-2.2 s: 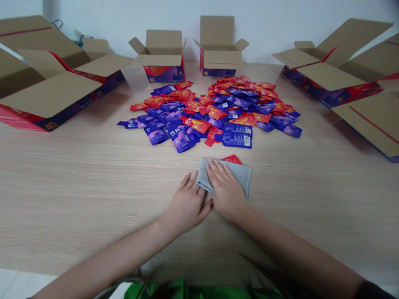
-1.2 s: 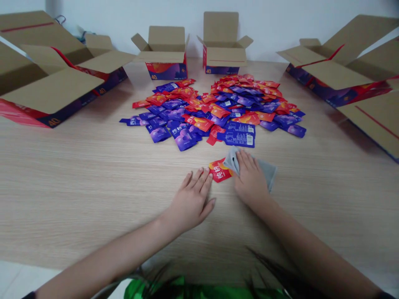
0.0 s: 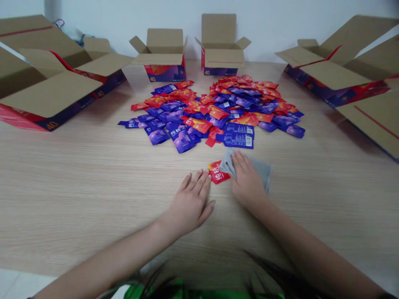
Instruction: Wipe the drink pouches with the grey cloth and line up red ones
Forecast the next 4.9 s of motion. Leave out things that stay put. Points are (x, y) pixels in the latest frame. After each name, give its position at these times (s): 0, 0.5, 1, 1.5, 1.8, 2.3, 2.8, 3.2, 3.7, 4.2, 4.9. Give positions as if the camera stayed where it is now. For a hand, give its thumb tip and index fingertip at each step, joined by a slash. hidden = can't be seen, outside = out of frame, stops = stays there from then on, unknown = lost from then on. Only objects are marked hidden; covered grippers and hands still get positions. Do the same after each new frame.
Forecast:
grey cloth: (246, 170) (239, 170) (223, 177) (235, 170) (222, 175) (239, 168) (247, 169) (249, 167) (242, 167) (236, 167) (234, 166)
red drink pouch: (223, 170) (218, 172) (230, 160) (217, 179) (231, 158) (219, 172) (223, 169) (222, 169) (221, 170) (217, 174) (216, 176)
right hand: (232, 177)/(230, 157) (227, 180)/(222, 160) (218, 188)/(208, 167) (226, 179)/(219, 161) (219, 182)/(209, 165) (229, 178)/(222, 159) (235, 177)/(230, 158) (237, 173)/(231, 155) (232, 174)/(226, 157) (226, 176)/(219, 159) (224, 176)/(221, 159)

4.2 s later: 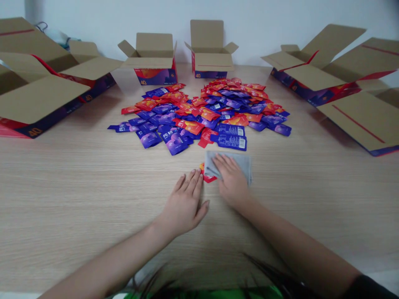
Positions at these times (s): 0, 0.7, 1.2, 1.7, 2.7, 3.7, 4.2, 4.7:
grey cloth: (228, 167) (226, 166) (238, 163) (238, 163) (216, 175) (232, 154) (229, 162) (227, 171)
red drink pouch: (210, 174) (210, 177) (215, 168) (215, 168) (220, 157) (218, 167) (228, 181) (218, 188)
left hand: (207, 202)/(205, 179) (208, 203)/(204, 180) (207, 202)/(205, 177) (206, 202)/(205, 177) (206, 203)/(205, 183) (216, 176)/(204, 163) (214, 187)/(216, 182) (219, 190)/(212, 173)
right hand: (220, 176)/(212, 160) (217, 176)/(213, 159) (227, 173)/(224, 156) (228, 172)/(226, 155) (215, 188)/(205, 169) (237, 163)/(235, 156) (238, 170)/(229, 162) (236, 180)/(223, 165)

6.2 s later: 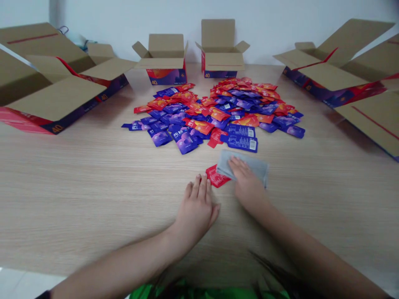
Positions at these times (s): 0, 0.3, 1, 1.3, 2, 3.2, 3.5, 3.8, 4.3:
grey cloth: (243, 169) (225, 179) (248, 162) (248, 167) (234, 173) (266, 158) (275, 162) (290, 157) (264, 170)
red drink pouch: (221, 174) (230, 162) (224, 170) (222, 174) (217, 169) (205, 118) stops
purple drink pouch: (242, 143) (242, 143) (242, 143) (242, 143) (242, 143) (242, 143) (253, 141) (248, 157) (239, 173)
left hand: (217, 203)/(209, 182) (216, 204)/(208, 187) (217, 203)/(211, 181) (217, 204)/(207, 179) (215, 199)/(208, 182) (219, 136)/(219, 126) (244, 152)/(247, 141) (241, 182)/(240, 162) (235, 207)/(229, 180)
right hand: (239, 181)/(226, 164) (225, 190)/(209, 175) (242, 170)/(231, 155) (245, 175)/(234, 159) (233, 184)/(216, 170) (268, 173)/(250, 156) (280, 176)/(259, 160) (296, 169)/(290, 155) (259, 182)/(250, 166)

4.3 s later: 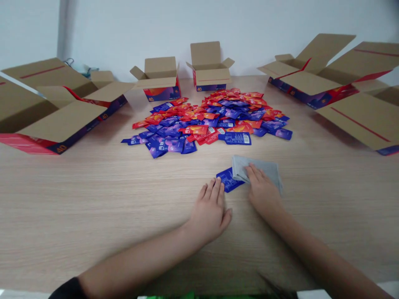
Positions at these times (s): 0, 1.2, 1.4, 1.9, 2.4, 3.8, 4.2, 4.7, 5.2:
grey cloth: (257, 173) (238, 171) (239, 174) (246, 170) (229, 188) (246, 168) (244, 165) (248, 164) (261, 156)
left hand: (231, 211)/(224, 185) (222, 215)/(223, 190) (224, 214)/(223, 189) (223, 214)/(223, 189) (223, 215)/(223, 194) (223, 212)/(220, 188) (220, 211)/(220, 188) (223, 213)/(222, 188) (223, 213)/(218, 188)
right hand: (253, 185)/(243, 170) (242, 184)/(230, 164) (237, 186)/(226, 167) (240, 184)/(232, 161) (232, 196)/(217, 175) (242, 182)/(230, 162) (242, 179)/(230, 160) (246, 170)/(237, 154) (260, 166)/(254, 158)

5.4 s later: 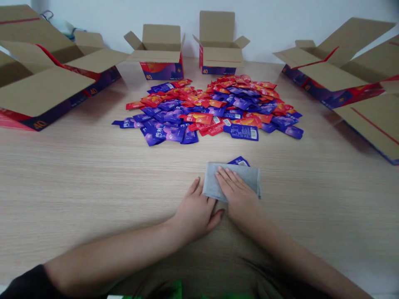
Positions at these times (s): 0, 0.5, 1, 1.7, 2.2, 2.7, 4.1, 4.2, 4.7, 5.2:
grey cloth: (232, 181) (245, 170) (250, 170) (256, 165) (247, 167) (242, 172) (252, 166) (236, 182) (246, 156) (253, 169)
purple drink pouch: (236, 166) (227, 177) (228, 174) (231, 170) (228, 171) (227, 171) (228, 168) (232, 163) (229, 167) (238, 182)
right hand: (235, 189)/(220, 169) (243, 189)/(227, 166) (244, 187)/(232, 164) (251, 178)/(240, 157) (244, 179)/(232, 162) (239, 185)/(224, 170) (248, 183)/(234, 161) (241, 191)/(222, 170) (250, 172)/(237, 152) (259, 179)/(241, 163)

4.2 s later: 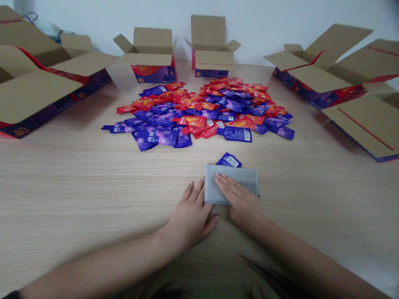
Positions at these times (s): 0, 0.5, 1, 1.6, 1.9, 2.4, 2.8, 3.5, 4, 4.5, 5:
grey cloth: (231, 184) (241, 158) (248, 171) (245, 182) (238, 188) (250, 168) (254, 165) (253, 163) (250, 166) (249, 161) (252, 159)
purple drink pouch: (227, 165) (223, 170) (233, 185) (224, 187) (236, 168) (229, 175) (229, 172) (230, 162) (224, 165) (226, 162) (226, 161)
left hand: (218, 215)/(215, 194) (218, 215)/(217, 191) (218, 216)/(219, 190) (219, 216)/(219, 195) (219, 217)/(221, 194) (218, 215)/(221, 192) (218, 197)/(217, 190) (224, 176)/(225, 173) (218, 190)/(220, 171) (217, 192)/(218, 172) (219, 194)/(216, 170)
right hand: (236, 194)/(217, 173) (245, 174)/(231, 154) (254, 181)/(236, 165) (248, 199)/(227, 181) (245, 202)/(223, 182) (252, 189)/(235, 168) (255, 181)/(241, 162) (262, 174)/(249, 156) (251, 178)/(235, 157) (243, 172)/(231, 153) (248, 168)/(235, 150)

